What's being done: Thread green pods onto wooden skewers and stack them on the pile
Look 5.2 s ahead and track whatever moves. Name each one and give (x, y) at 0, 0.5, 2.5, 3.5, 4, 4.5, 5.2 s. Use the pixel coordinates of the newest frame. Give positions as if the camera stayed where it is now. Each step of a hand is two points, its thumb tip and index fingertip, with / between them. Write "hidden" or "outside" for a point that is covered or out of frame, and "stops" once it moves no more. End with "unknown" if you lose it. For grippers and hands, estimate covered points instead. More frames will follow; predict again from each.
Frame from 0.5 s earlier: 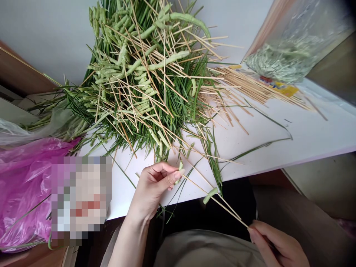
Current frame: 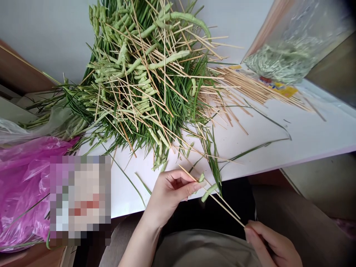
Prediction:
wooden skewer: hidden (215, 186) (208, 199) (212, 194) (214, 192) (214, 194) (207, 197)
curved green pod piece: hidden (214, 183) (203, 195) (208, 191) (211, 189) (210, 188) (204, 195)
short green pod piece: (199, 182) (203, 175) (192, 187) (197, 182) (200, 180) (199, 180) (194, 187)
short green pod piece: hidden hidden (169, 168) (178, 170) (194, 176) (194, 177) (188, 183)
left hand: (206, 185)/(198, 188) (162, 170)/(159, 168) (171, 169)/(168, 171) (184, 172)/(177, 176) (186, 175)/(184, 174) (158, 167)/(157, 162) (165, 167)/(165, 162)

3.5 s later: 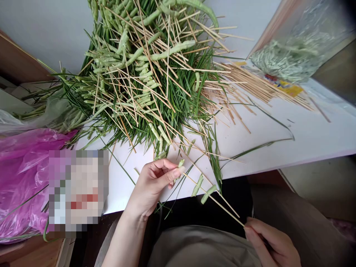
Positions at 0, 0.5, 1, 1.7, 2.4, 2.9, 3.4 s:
short green pod piece: (179, 168) (195, 174) (194, 175) (187, 180) stops
short green pod piece: hidden hidden hidden (166, 160) (168, 167) (169, 167) (174, 167)
left hand: (185, 170)/(178, 173) (187, 173)/(185, 171) (157, 163)/(157, 158) (165, 163)/(166, 158) (171, 164)/(171, 165) (173, 167)/(171, 165) (177, 169)/(172, 167)

